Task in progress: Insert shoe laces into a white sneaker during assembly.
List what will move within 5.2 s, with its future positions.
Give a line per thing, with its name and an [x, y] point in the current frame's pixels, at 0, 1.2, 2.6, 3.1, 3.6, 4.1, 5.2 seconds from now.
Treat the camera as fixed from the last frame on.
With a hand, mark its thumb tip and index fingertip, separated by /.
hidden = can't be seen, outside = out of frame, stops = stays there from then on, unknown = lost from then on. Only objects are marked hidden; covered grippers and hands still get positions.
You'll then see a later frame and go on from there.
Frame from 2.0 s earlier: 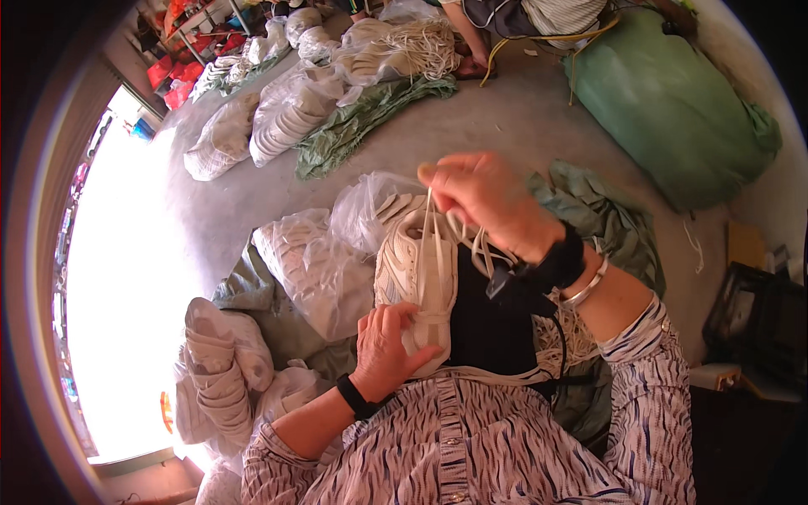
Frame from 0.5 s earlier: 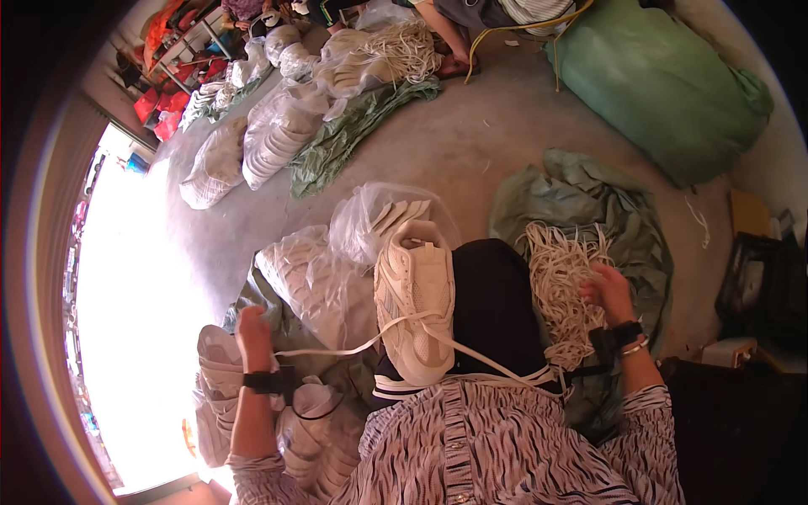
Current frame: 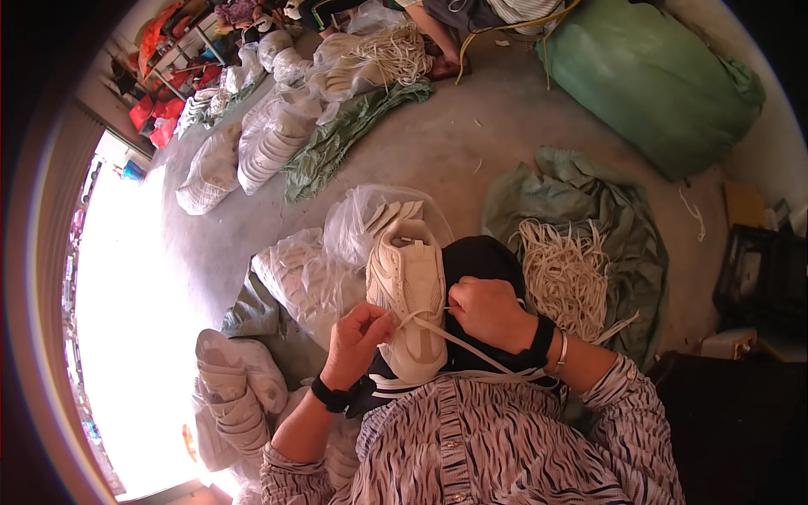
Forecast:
white sneaker: [408, 303] [411, 309] [410, 310] [413, 314] [413, 309] [411, 324] [408, 303]
white shoelace: [419, 319] [438, 330] [429, 314] [420, 319] [439, 316] [417, 323] [433, 308]
left hand: [385, 317]/[388, 318] [400, 306]/[405, 297] [406, 265]/[407, 272] [414, 270]/[415, 274] [416, 274]/[414, 275] [419, 273]/[420, 264] [414, 332]/[414, 313]
right hand: [457, 308]/[460, 305] [444, 309]/[440, 303] [445, 290]/[445, 288] [441, 307]/[441, 301] [431, 272]/[436, 273] [410, 278]/[405, 296] [454, 289]/[457, 290]

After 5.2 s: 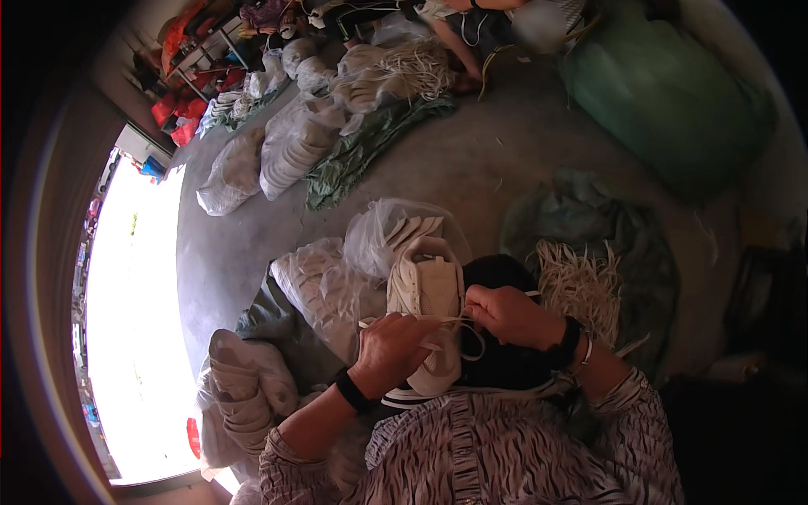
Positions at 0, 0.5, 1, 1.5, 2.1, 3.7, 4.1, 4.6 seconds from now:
white shoelace: [451, 323] [454, 309] [457, 311] [444, 320] [409, 309] [433, 326] stops
left hand: [431, 345]/[432, 327] [410, 334]/[416, 323] [416, 325]/[411, 310] [392, 316]/[390, 314] [280, 248]/[284, 250] [391, 316]/[400, 312] [395, 325]/[400, 324] [404, 320]/[402, 325]
right hand: [472, 306]/[475, 307] [473, 271]/[472, 283] [556, 257]/[558, 266] [462, 356]/[461, 351] [466, 324]/[462, 317] [468, 314]/[471, 313] [458, 320]/[465, 317] [458, 312]/[461, 301]

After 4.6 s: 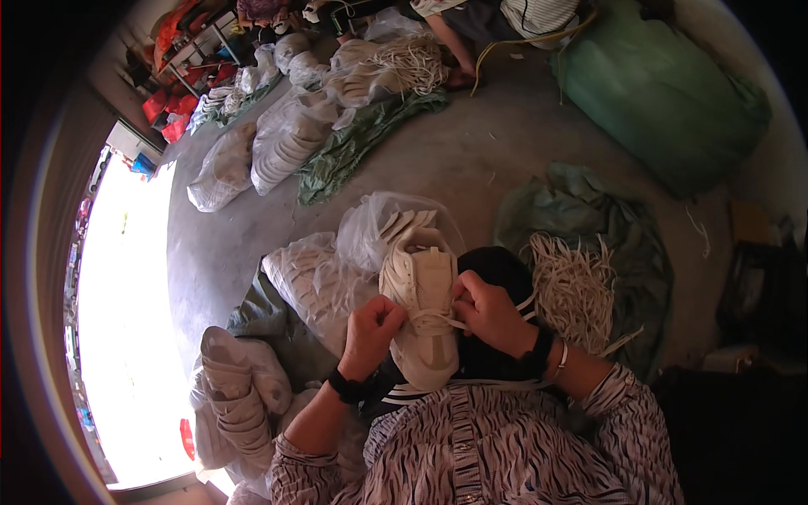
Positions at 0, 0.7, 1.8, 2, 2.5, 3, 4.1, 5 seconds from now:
white sneaker: [420, 311] [424, 315] [426, 340] [423, 309] stops
white shoelace: [429, 317] [427, 320] [427, 329] [430, 299] [440, 307] [455, 301] [424, 303] [417, 302]
left hand: [402, 312]/[400, 317] [404, 312]/[405, 300] [436, 289]/[443, 286] [332, 243]/[354, 251] [385, 314]/[392, 307] [431, 316]/[418, 305] [343, 258]/[349, 255] [277, 270]/[286, 270]
right hand: [457, 304]/[459, 292] [456, 308]/[456, 303] [423, 288]/[422, 296] [534, 209]/[525, 215] [585, 229]/[581, 232] [503, 265]/[502, 271] [459, 331]/[460, 346] [482, 315]/[485, 313]

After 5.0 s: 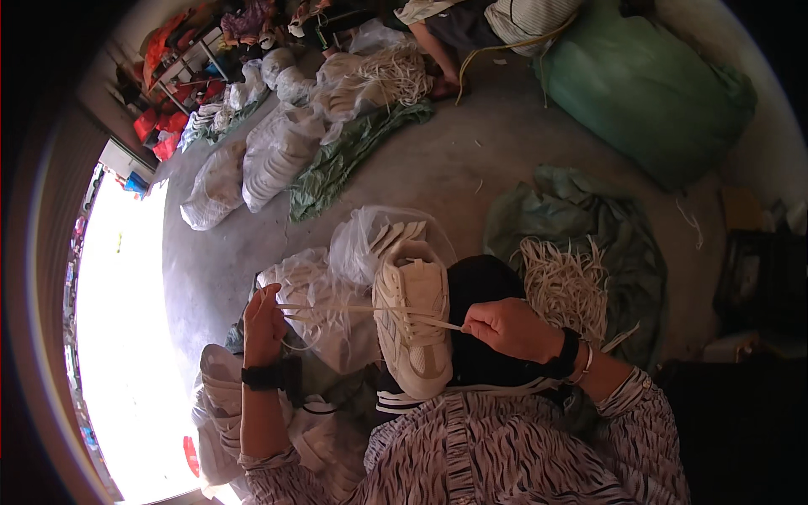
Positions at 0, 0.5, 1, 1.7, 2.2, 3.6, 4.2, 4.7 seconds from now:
white shoelace: [407, 314] [420, 321] [418, 327] [410, 320] [408, 325] [412, 329] [412, 312] [426, 308]
left hand: [268, 289]/[277, 289] [347, 316]/[358, 311] [384, 327]/[387, 335] [389, 315]/[389, 328] [403, 314]/[414, 295] [391, 265]/[403, 256] [291, 270]/[307, 279] [381, 333]/[389, 328]
right hand: [470, 324]/[474, 322] [481, 293]/[477, 291] [451, 312]/[454, 306] [441, 303]/[437, 298] [438, 308]/[430, 297] [414, 312]/[428, 304] [612, 205]/[608, 221] [539, 236]/[526, 234]

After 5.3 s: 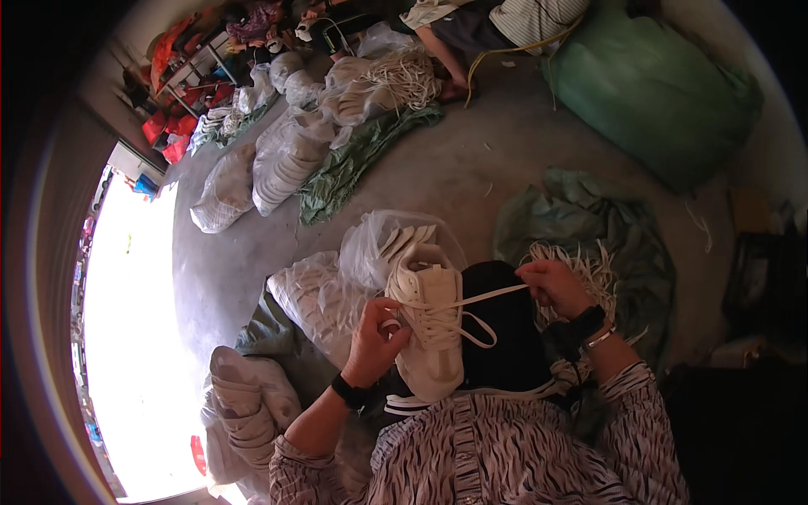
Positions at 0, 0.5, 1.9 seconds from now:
white shoelace: [448, 309] [433, 315] [436, 323]
left hand: [406, 325]/[402, 314] [351, 286]/[350, 282] [410, 325]/[417, 319]
right hand: [525, 271]/[521, 270] [485, 342]/[475, 330] [462, 292]/[467, 286]

